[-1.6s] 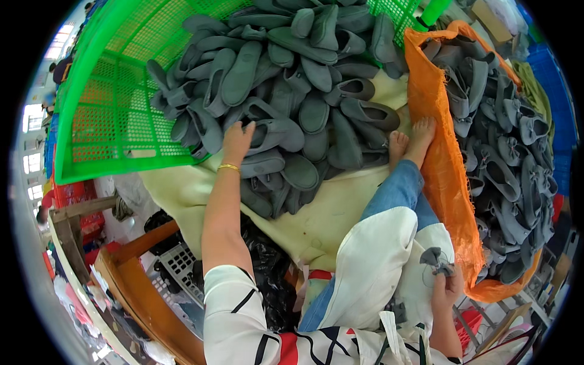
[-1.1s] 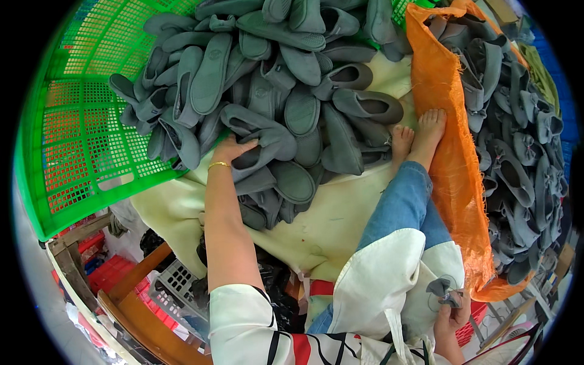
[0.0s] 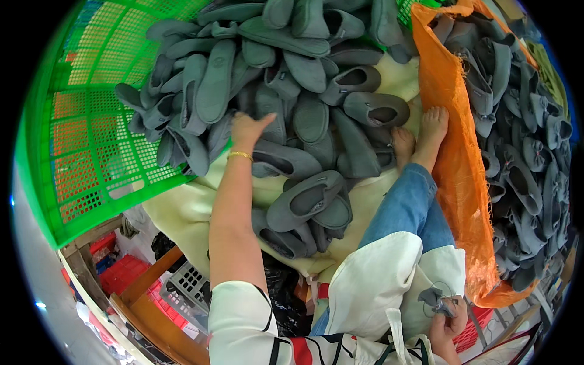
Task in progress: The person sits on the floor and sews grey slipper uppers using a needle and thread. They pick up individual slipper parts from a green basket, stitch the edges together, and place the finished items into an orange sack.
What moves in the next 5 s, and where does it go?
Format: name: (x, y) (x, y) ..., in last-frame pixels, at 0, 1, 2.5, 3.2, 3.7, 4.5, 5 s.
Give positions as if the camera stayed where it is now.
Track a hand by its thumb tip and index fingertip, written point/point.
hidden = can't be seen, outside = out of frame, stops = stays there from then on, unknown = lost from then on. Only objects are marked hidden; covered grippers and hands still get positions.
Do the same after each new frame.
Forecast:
grey fabric bow: (436, 302) (426, 298) (429, 294) (432, 328) (428, 311) (415, 284) (420, 294)
grey slipper: (310, 119) (343, 152) (351, 144) stops
grey slipper: (193, 92) (193, 92) (193, 92) (218, 92) (208, 103) (326, 217) (316, 202)
left hand: (273, 119)/(242, 113) (340, 191)/(338, 169) (261, 214)/(238, 200) (228, 111)/(204, 127) (224, 123)/(205, 135) (310, 249)/(294, 229) (240, 187)/(233, 187)
right hand: (437, 311)/(441, 306) (430, 309)/(434, 303) (432, 305)/(438, 300) (454, 129)/(455, 120) (432, 293)/(431, 281) (420, 302)/(426, 296) (424, 305)/(429, 299)

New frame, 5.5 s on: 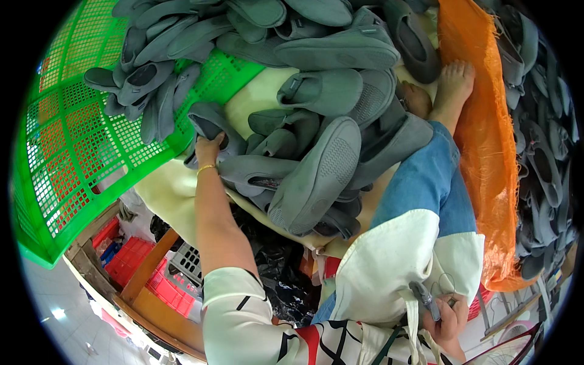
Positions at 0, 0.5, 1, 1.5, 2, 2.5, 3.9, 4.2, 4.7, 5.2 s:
grey slipper: (217, 126) (225, 156) (289, 155) (367, 298) (363, 299) (368, 299) (368, 297) (369, 297) (367, 301) (366, 295)
grey fabric bow: (425, 300) (424, 284) (452, 300) outside (419, 333) (394, 345) (378, 344) (378, 344) (380, 346) (379, 341)
left hand: (226, 131)/(206, 133) (227, 177)/(212, 164) (272, 198)/(254, 186) (363, 344)/(371, 338) (371, 346)/(371, 345) (382, 353)/(389, 342) (386, 343)/(387, 337) (386, 342)/(387, 337) (388, 345)/(390, 340) (387, 337)/(387, 335)
right hand: (432, 307)/(437, 301) (428, 296)/(435, 295) (447, 310)/(448, 310) outside/(417, 364) (415, 339)/(417, 332) (399, 350)/(399, 342) (396, 347)/(396, 342) stops

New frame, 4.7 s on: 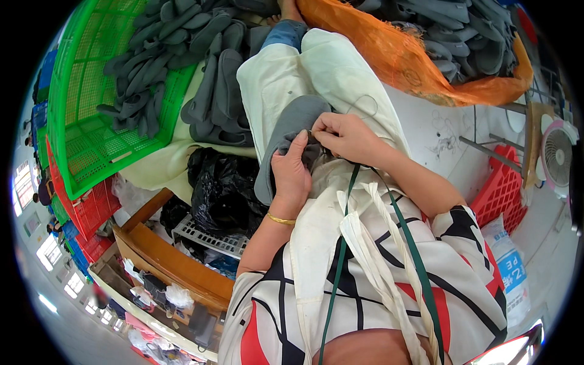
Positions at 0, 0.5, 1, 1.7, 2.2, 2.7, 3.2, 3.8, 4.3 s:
grey slipper: (288, 135) (288, 133) (283, 139) (267, 135) (312, 116) (307, 116) (303, 112) stops
grey fabric bow: (300, 144) (299, 143) (301, 144) (296, 131) (321, 128) (309, 131) (311, 141) (312, 141) (319, 141)
sewing needle with thread: (310, 133) (311, 134) hidden hidden (453, 84) (435, 76) (320, 142) (320, 142) (326, 144)
left hand: (303, 133)/(302, 130) (298, 130)/(298, 129) (308, 132)/(311, 129) (310, 130)/(307, 135) (326, 136)/(315, 125) (318, 142)/(316, 137) (305, 140)/(315, 135) (306, 141)/(315, 135) (313, 145)/(314, 138)
right hand: (320, 136)/(321, 138) (322, 137)/(320, 134) (313, 127)/(318, 124) (319, 96)/(320, 102) (471, 76)/(468, 79) (443, 73)/(441, 72) (336, 146)/(330, 142) (334, 147)/(326, 142) (337, 148)/(331, 148)

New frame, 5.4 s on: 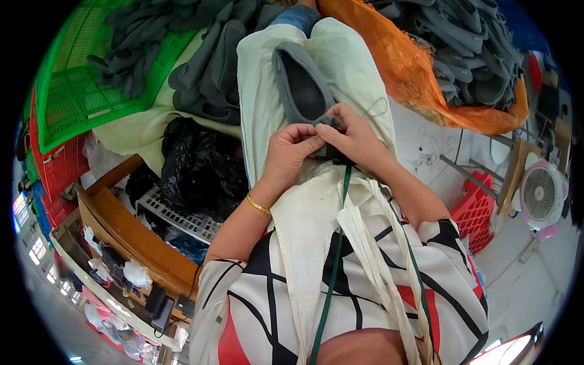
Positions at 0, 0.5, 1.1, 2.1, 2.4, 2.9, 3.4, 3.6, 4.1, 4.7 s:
grey slipper: (304, 95) (308, 100) (307, 98) (313, 104) (313, 104) (309, 103) (307, 104) (307, 104) (307, 103) (311, 96)
grey fabric bow: (322, 128) (321, 131) (303, 134) (318, 146) (315, 151) stops
sewing needle with thread: hidden hidden hidden (482, 137) (431, 137) (313, 146) (311, 144) (308, 144) (300, 141) hidden
left hand: (320, 138)/(319, 132) (319, 136)/(318, 132) (312, 137)/(309, 130) (308, 151)/(311, 142) (304, 154)/(309, 146) (302, 158)/(307, 152) (302, 157)/(307, 150) (303, 157)/(307, 151) (303, 161)/(312, 151) (301, 162)/(313, 152)
right hand: (321, 128)/(330, 120) (335, 106)/(331, 97) (326, 125)/(327, 119) (508, 130)/(506, 132) (390, 110)/(384, 109) (325, 149)/(319, 145) (323, 148)/(317, 144) (317, 146)/(316, 140) (309, 137)/(313, 130) (292, 129)/(297, 128)

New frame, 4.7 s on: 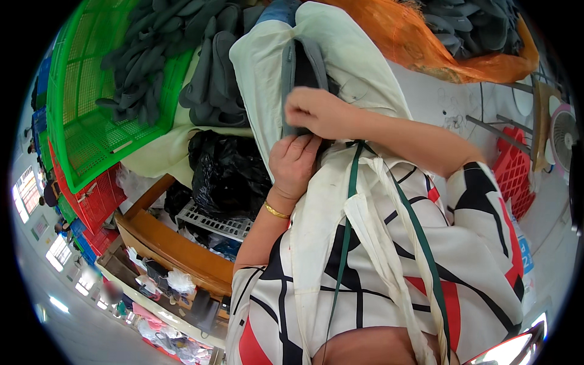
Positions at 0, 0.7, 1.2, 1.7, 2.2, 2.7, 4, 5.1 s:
grey slipper: (304, 82) (306, 91) (305, 90) (305, 90) (305, 90) (304, 88) (304, 89) (299, 103)
sewing needle with thread: hidden hidden (316, 130) (316, 131) (314, 130) hidden (307, 109) hidden
left hand: (312, 148)/(319, 136) (315, 138)/(312, 131) (310, 139)/(303, 132) (307, 138)/(302, 130) (308, 138)/(305, 134) (310, 141)/(309, 132) (306, 142)/(305, 132) (315, 149)/(290, 146)
right hand: (292, 118)/(299, 116) (455, 1)/(446, 4) (328, 133)/(325, 130) (330, 137)/(324, 131) (327, 139)/(327, 132) (311, 124)/(314, 123) (326, 121)/(322, 117) (310, 100)/(317, 101)

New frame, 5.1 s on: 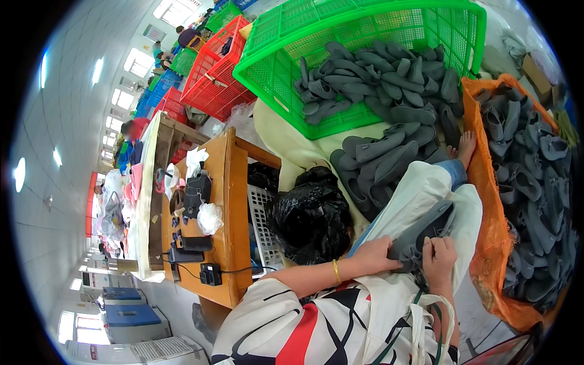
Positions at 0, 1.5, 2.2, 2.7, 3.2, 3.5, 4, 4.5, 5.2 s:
grey slipper: (422, 235) (417, 221) (414, 223) (416, 224) (415, 229) (417, 227) (419, 232) (414, 229) (413, 229)
grey fabric bow: (412, 256) (421, 208) (417, 209) (418, 203) (415, 212) (417, 206) (416, 203) stops
sewing needle with thread: hidden hidden hidden (445, 201) (436, 232) (437, 228) (458, 270) (425, 213) (420, 211)
left hand: (399, 266)/(387, 249) (414, 211)/(415, 203) (412, 211)/(410, 205) (415, 198)/(410, 201) (413, 200)/(407, 203) (413, 200)/(411, 197) (435, 215)/(417, 200) (417, 199)/(411, 200) (415, 199)/(411, 200)
right hand: (430, 241)/(433, 245) (422, 216)/(427, 207) (419, 217)/(426, 218) (453, 196)/(449, 207) (466, 224)/(459, 239) (464, 223)/(453, 229) (458, 274)/(459, 269) (429, 219)/(428, 218) (424, 219)/(422, 217)

